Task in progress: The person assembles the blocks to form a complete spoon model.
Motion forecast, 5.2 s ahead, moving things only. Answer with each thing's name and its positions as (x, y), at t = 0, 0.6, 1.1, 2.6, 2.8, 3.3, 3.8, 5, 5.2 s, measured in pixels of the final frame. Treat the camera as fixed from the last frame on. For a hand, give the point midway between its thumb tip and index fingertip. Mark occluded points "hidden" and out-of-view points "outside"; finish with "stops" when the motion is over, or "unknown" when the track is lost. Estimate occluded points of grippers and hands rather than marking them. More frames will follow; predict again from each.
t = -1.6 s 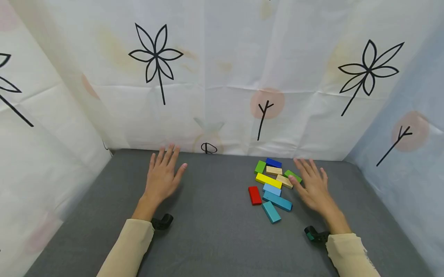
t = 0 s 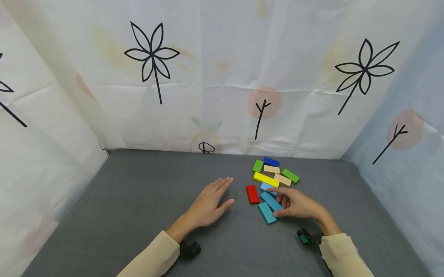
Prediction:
long cyan-blue block: (272, 202) (273, 208) (273, 208) (241, 195) (229, 195) (225, 193) (220, 198) stops
red block: (253, 195) (253, 195) (253, 195) (198, 171) (198, 171) (200, 172) (202, 173) (201, 178) (200, 179)
teal block: (267, 213) (266, 214) (254, 207) stops
left hand: (232, 191) (246, 193) (254, 196) (198, 171) (197, 171) (199, 172) (201, 174) (200, 178) (200, 179)
right hand: (269, 204) (270, 209) (271, 210) (238, 195) (226, 195) (221, 194) (217, 198) stops

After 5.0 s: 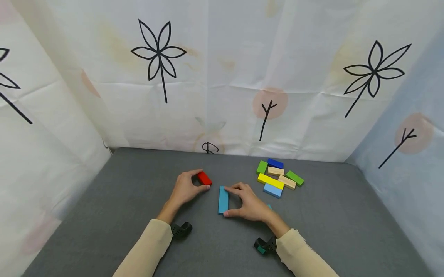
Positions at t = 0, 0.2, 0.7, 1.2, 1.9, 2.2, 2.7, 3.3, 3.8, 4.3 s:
red block: (205, 178) (204, 179) (202, 180) (210, 180) (223, 183) stops
left hand: (204, 179) (204, 179) (200, 181) (205, 180) (218, 184) (218, 184) (221, 188) (222, 192) stops

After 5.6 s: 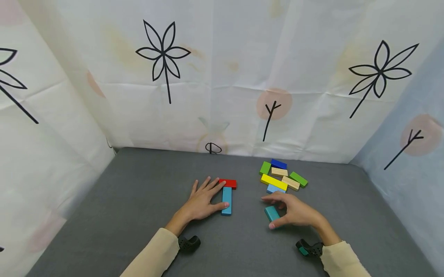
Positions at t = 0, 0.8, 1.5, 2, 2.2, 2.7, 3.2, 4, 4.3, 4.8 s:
teal block: (273, 215) (272, 216) (255, 216) (236, 224) (231, 223) (227, 224) stops
right hand: (265, 212) (268, 217) (253, 216) (232, 225) (227, 224) (222, 225) stops

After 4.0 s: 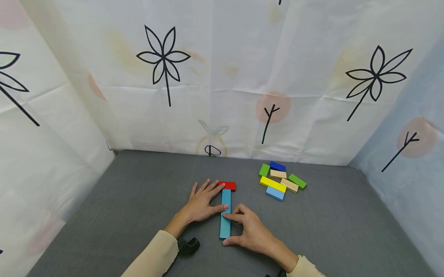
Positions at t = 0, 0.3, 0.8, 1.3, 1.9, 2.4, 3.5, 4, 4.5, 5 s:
pale blue block: (275, 194) (275, 194) (275, 194) (275, 194) (273, 196) (269, 200) (237, 228) (226, 249) (225, 253) (224, 253)
right hand: (221, 229) (221, 229) (222, 230) (250, 203) (269, 196) (267, 202) (234, 229) (222, 251) (220, 256) (218, 257)

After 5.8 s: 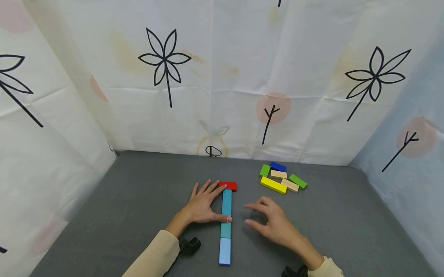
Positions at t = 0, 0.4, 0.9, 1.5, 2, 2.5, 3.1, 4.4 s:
long yellow block: (273, 185) (273, 185) (273, 187) (273, 187) (272, 189) (267, 187) (233, 176) (228, 178)
right hand: (244, 217) (277, 192) (278, 194) (279, 193) (278, 195) (273, 191) (239, 179) (234, 179)

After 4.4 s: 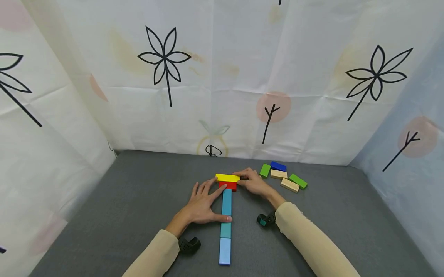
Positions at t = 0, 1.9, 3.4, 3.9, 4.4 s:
green block: (265, 170) (264, 171) (224, 166) (218, 166) (217, 167)
right hand: (234, 179) (262, 170) (223, 166) (218, 166) (219, 166)

